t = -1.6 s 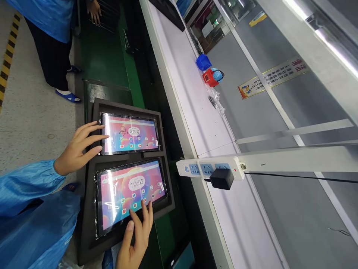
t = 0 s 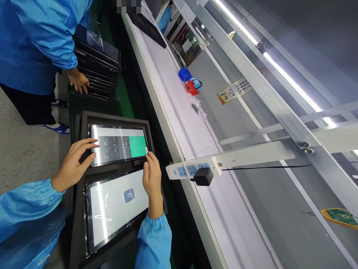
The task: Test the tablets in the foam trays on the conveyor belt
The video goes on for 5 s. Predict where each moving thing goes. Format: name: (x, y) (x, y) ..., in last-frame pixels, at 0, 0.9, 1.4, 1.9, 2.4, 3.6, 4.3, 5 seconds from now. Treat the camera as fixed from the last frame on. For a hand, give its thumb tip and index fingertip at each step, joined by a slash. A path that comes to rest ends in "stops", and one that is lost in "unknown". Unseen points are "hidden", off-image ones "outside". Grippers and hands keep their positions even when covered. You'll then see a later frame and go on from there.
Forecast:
left hand: (93, 153)/(98, 147) (95, 154)/(102, 149) (104, 145)/(111, 140) (83, 138)/(90, 126) (87, 142)/(86, 128) (84, 146)/(80, 130) (82, 176)/(93, 162) (91, 208)/(109, 198)
right hand: (148, 164)/(145, 155) (150, 149)/(146, 144) (155, 148)/(149, 145) (155, 148)/(146, 147) (154, 148)/(144, 147) (153, 176)/(155, 165) (156, 203)/(150, 193) (159, 202)/(154, 191)

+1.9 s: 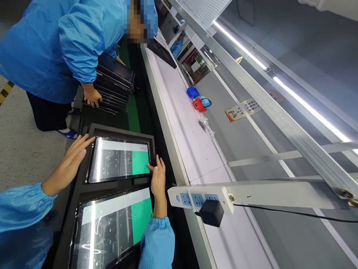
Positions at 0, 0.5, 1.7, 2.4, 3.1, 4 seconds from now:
left hand: (84, 151)/(94, 138) (87, 155)/(89, 140) (84, 159)/(83, 142) (75, 194)/(88, 180) (76, 234)/(99, 224) (58, 242)/(95, 212)
right hand: (157, 167)/(147, 163) (156, 167)/(146, 163) (152, 200)/(155, 185) (152, 234)/(147, 220) (155, 234)/(151, 217) (152, 229)/(146, 213)

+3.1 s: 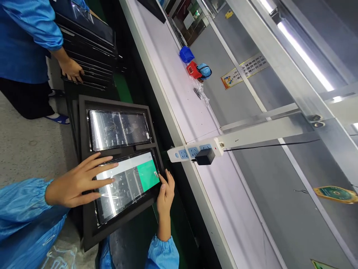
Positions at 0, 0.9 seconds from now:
left hand: (99, 187)/(116, 179) (87, 190)/(111, 170)

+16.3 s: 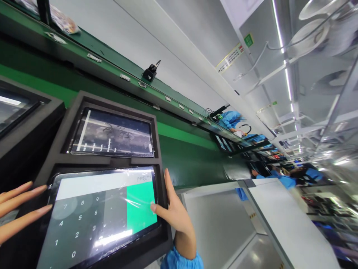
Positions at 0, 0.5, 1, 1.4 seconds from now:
black foam tray with two tablets: (106, 164) (106, 164) (115, 161) (115, 161)
right hand: (152, 204)/(167, 170) (161, 189)/(168, 168) (111, 221)/(106, 217) (109, 220)/(99, 215)

